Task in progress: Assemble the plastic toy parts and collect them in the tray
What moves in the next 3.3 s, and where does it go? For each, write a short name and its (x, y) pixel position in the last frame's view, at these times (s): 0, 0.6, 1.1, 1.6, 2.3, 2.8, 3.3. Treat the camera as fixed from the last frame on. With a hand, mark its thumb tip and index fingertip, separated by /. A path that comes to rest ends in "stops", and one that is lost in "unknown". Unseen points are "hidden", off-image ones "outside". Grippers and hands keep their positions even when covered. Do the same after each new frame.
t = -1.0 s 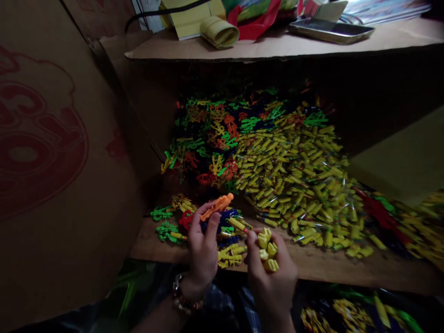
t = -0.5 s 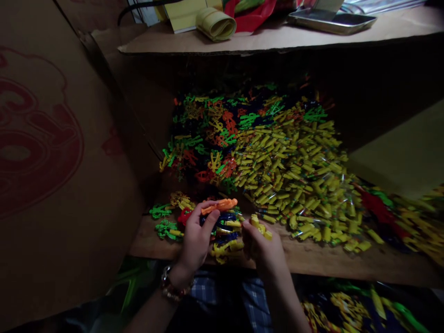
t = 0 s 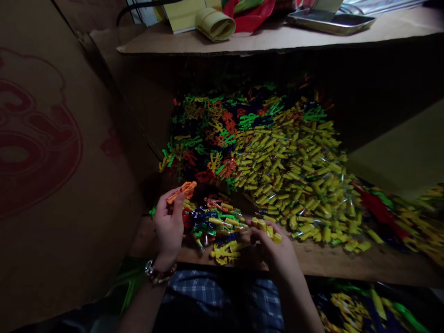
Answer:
orange plastic figure: (182, 191) (216, 210) (231, 223) (223, 221) (213, 204) (213, 204) hidden
bunch of yellow candy tubes: (266, 229) (268, 244) (262, 259) (264, 253) (234, 224) (250, 223) (256, 227)
blue plastic figure: hidden hidden hidden hidden hidden (198, 187) (220, 203)
left hand: (182, 193)/(178, 190) (219, 207)/(219, 206) (233, 227)/(228, 217) (225, 224)/(221, 215) unknown
right hand: (251, 224)/(253, 222) (246, 237)/(251, 232) (258, 254)/(255, 241) (249, 246)/(250, 244) (235, 229)/(230, 221) (236, 219)/(235, 211) (244, 218)/(244, 215)

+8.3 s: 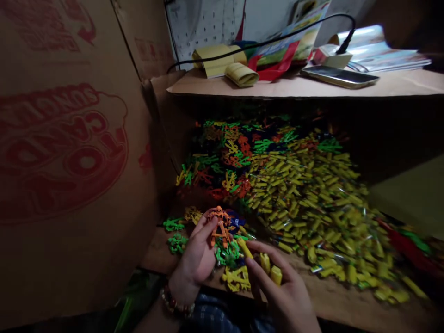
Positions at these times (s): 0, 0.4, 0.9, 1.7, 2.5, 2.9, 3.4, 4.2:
bunch of yellow candy tubes: (266, 265) (255, 269) (256, 272) (261, 258) (265, 254) (283, 252) (276, 250) (288, 279)
orange plastic figure: (220, 225) (225, 226) (231, 226) (228, 225) (228, 224) (243, 223) hidden hidden
blue plastic figure: hidden hidden hidden (216, 219) (211, 216) (209, 214) (230, 213) (263, 225)
green plastic figure: hidden hidden hidden hidden hidden (195, 233) (231, 249) hidden
left hand: (217, 216)/(217, 210) (226, 221)/(217, 216) (225, 225)/(222, 222) (224, 225)/(216, 214) (217, 223)/(213, 217) (197, 217)/(201, 208) (221, 219)/(226, 218) (250, 233)/(244, 230)
right hand: (248, 258)/(248, 248) (238, 256)/(241, 246) (240, 257)/(242, 252) (245, 246)/(249, 245) (250, 241)/(253, 243) (268, 245)/(271, 231) (275, 247)/(264, 233) (269, 260)/(268, 257)

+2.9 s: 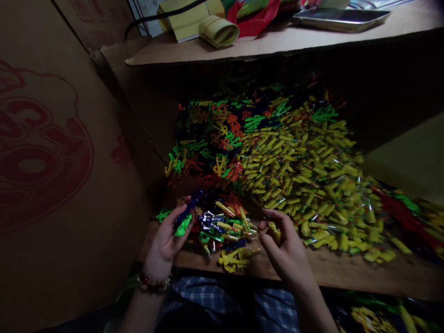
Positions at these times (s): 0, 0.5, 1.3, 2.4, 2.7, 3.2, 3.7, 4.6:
bunch of yellow candy tubes: (273, 231) (265, 232) (277, 261) (265, 247) (259, 243) (227, 224) (235, 226) (252, 232)
blue plastic figure: (190, 206) (211, 202) (240, 213) (232, 214) (226, 210) (215, 210) stops
green plastic figure: (183, 225) (221, 235) hidden hidden hidden (192, 232) (215, 228) (236, 226)
left hand: (185, 208)/(188, 198) (209, 207)/(213, 205) (236, 219)/(232, 215) (230, 220)/(227, 217) (224, 217)/(225, 219) (189, 215)/(180, 199) (205, 236)/(201, 197) (235, 230)/(237, 219)
right hand: (257, 227)/(261, 212) (263, 229)/(254, 215) (257, 244)/(257, 240) (251, 230)/(259, 221) (245, 231)/(250, 223) (230, 226)/(232, 225) (227, 240)/(222, 229) (252, 236)/(256, 215)

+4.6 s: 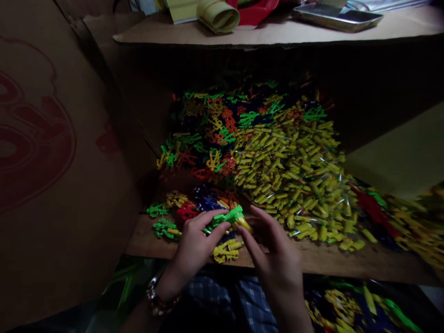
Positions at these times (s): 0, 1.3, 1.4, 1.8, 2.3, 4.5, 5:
green plastic figure: (228, 218) (201, 228) (201, 228) hidden hidden hidden hidden
bunch of multicolored assembled toys: (206, 205) (206, 205) (206, 205) (202, 210) (191, 208) hidden hidden
left hand: (226, 222)/(228, 212) (191, 235)/(185, 216) (194, 243)/(176, 215) (228, 257)/(213, 224) (221, 250)/(207, 224) unknown

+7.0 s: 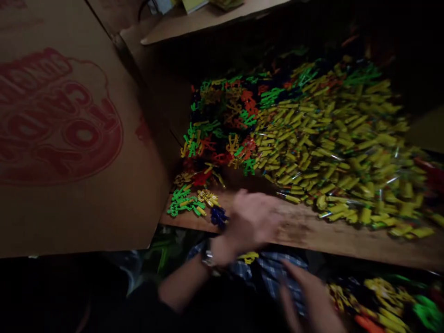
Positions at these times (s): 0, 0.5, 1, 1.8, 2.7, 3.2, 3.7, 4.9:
bunch of blue assembled toys: (219, 217) (219, 217) (219, 217) (239, 194) (212, 183) (226, 185) (233, 182) outside
bunch of mostly green assembled toys: (184, 202) (186, 199) (193, 197) (200, 192) (193, 198) (182, 192) (192, 184) hidden
yellow assembled toys: (249, 257) (228, 253) (221, 264) hidden hidden hidden hidden hidden
yellow figures with candy tubes: (207, 198) (207, 198) (207, 198) (216, 197) (204, 207) (210, 202) stops
left hand: (276, 221)/(282, 209) (192, 204)/(183, 190) (203, 204)/(190, 187) (215, 207)/(211, 187) (198, 213)/(204, 198) (189, 199)/(189, 187) (201, 183)/(197, 174) unknown
right hand: (258, 267)/(255, 251) (247, 261)/(233, 246) (236, 259)/(222, 248) (240, 198)/(238, 189) (215, 192)/(216, 170) (229, 193)/(229, 177) (233, 190)/(235, 177) outside

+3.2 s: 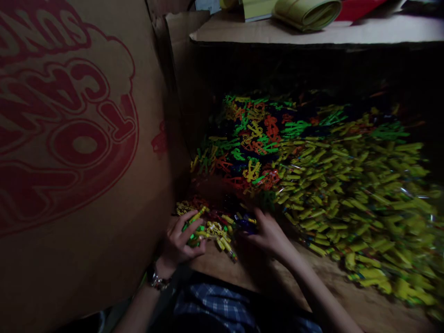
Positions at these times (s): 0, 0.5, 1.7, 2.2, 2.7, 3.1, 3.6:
bunch of blue assembled toys: (246, 222) (256, 221) hidden hidden outside stops
bunch of mostly green assembled toys: (196, 229) (203, 214) hidden hidden outside outside outside
left hand: (200, 236)/(203, 221) (215, 213)/(209, 199) unknown
right hand: (246, 231)/(246, 209) (253, 230)/(253, 211) outside outside unknown

